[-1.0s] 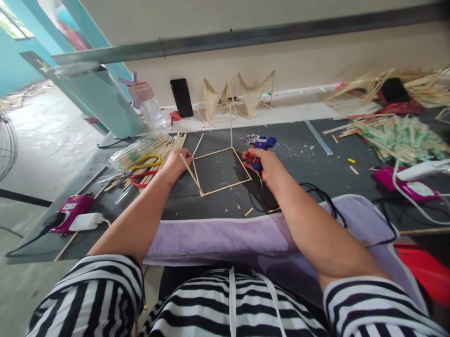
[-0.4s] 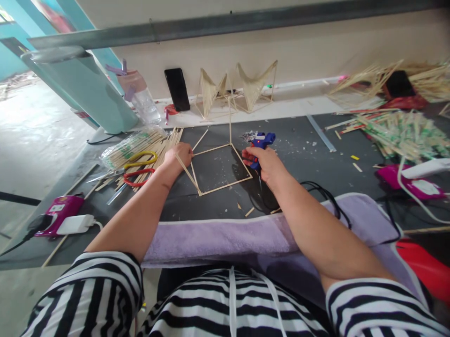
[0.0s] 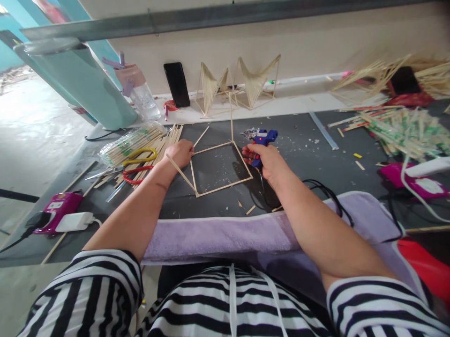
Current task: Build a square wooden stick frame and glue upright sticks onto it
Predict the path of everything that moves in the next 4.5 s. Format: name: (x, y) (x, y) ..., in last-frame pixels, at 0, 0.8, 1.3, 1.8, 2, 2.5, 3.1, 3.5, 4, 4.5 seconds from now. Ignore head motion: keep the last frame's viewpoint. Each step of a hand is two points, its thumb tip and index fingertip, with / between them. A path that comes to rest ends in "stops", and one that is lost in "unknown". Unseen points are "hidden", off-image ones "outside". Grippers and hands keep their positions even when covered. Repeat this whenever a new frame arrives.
blue hot glue gun: (262, 140) (261, 148) (265, 146) (276, 142) (270, 142) (264, 144) (266, 142) stops
square wooden stick frame with uprights: (221, 168) (210, 175) (214, 178) stops
single thin wooden stick: (201, 137) (201, 137) (201, 137) (201, 137) (201, 137) (201, 137) (201, 137) (201, 137) (191, 137) (147, 129)
left hand: (192, 154)/(192, 155) (187, 157)/(188, 157) (190, 157)/(193, 158) (183, 155)/(186, 154) (187, 154)/(188, 155) (189, 157)/(191, 158) (183, 151)/(185, 151) (175, 146)/(177, 148) (180, 151)/(181, 151) (160, 137)/(157, 136)
right hand: (247, 146)/(250, 144) (245, 151)/(248, 150) (248, 149)/(253, 147) (255, 144)/(261, 141) (252, 145)/(257, 143) (249, 147)/(252, 145) (251, 145)/(256, 143) stops

